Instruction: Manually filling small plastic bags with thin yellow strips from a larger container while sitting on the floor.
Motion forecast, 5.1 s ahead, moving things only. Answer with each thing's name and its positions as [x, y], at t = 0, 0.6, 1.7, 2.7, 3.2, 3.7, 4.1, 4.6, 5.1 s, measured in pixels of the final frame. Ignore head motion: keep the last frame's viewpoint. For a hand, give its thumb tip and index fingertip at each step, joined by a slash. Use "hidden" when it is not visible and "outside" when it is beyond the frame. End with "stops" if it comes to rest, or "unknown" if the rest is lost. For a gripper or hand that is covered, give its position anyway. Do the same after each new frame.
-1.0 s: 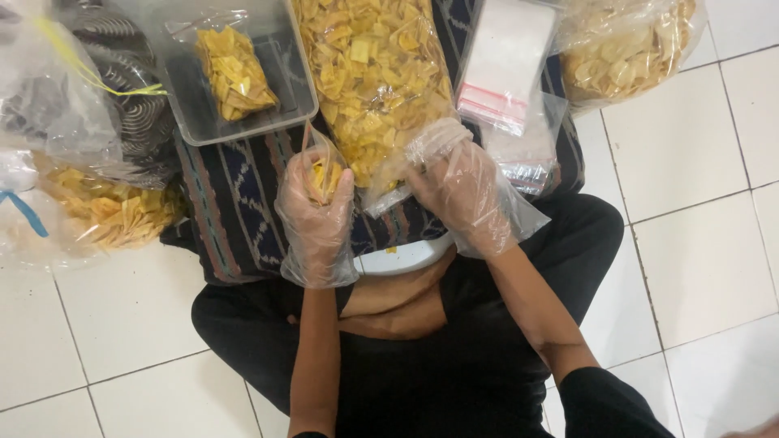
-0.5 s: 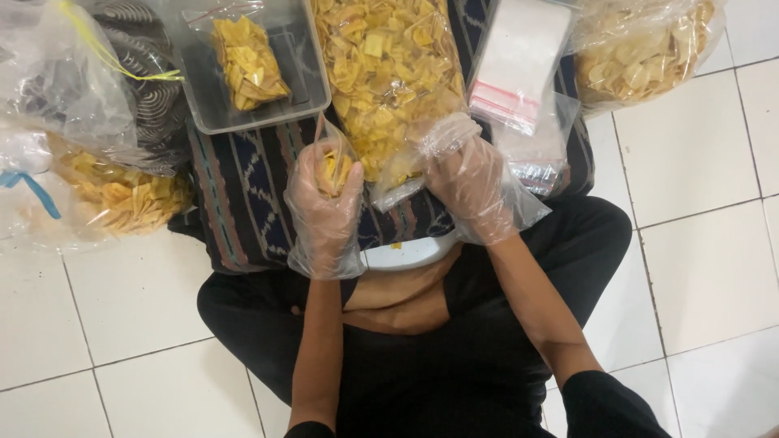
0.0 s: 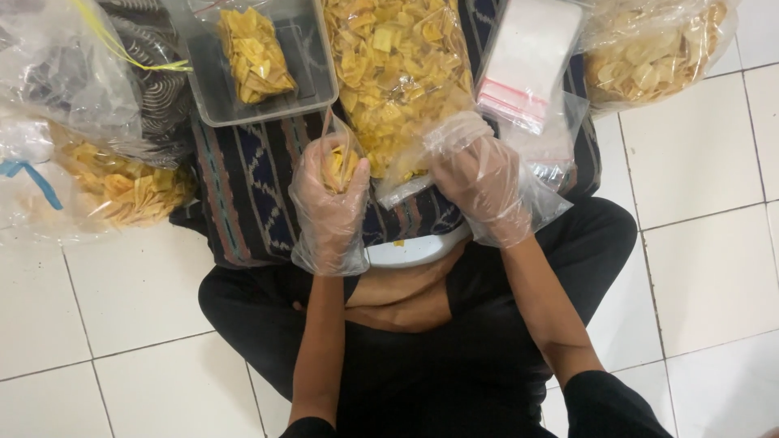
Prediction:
small clear zip bag partly filled with yellow chips: [340, 164] [337, 164] [342, 166] [350, 177] [372, 181] [375, 185] [372, 187] [373, 184] [362, 167]
pinch of yellow chips: hidden hidden hidden hidden [444, 188] [394, 195] hidden hidden hidden
left hand: [366, 159]/[340, 138] [367, 160]/[340, 139] [367, 159]/[341, 139] [382, 177]/[348, 140] [410, 193]/[377, 153] [410, 196]/[382, 157] [410, 199]/[380, 158] [415, 198]/[378, 149] [394, 172]/[360, 135]
right hand: [440, 153]/[461, 170] [427, 149]/[444, 159] [444, 156]/[457, 162] [445, 163]/[453, 173] [453, 195]/[454, 195] [406, 200]/[399, 204] [405, 199]/[401, 200] [410, 183]/[401, 181] [446, 172]/[457, 183]

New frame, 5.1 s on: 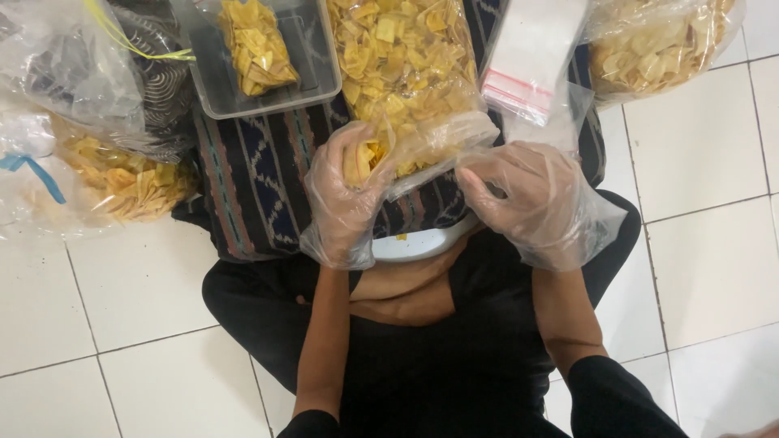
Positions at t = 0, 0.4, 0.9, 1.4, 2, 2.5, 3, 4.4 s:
small clear zip bag partly filled with yellow chips: [366, 158] [355, 153] [348, 155] [353, 155] stops
left hand: [399, 164]/[365, 126] [379, 155]/[357, 128] [378, 151]/[352, 126] [380, 153]/[353, 129] stops
right hand: [452, 162]/[463, 174] [429, 170]/[466, 166] [431, 160]/[461, 169] [418, 148]/[433, 145] [424, 146]/[438, 144] [422, 155]/[437, 153] [426, 155]/[439, 154] [421, 162]/[439, 115]

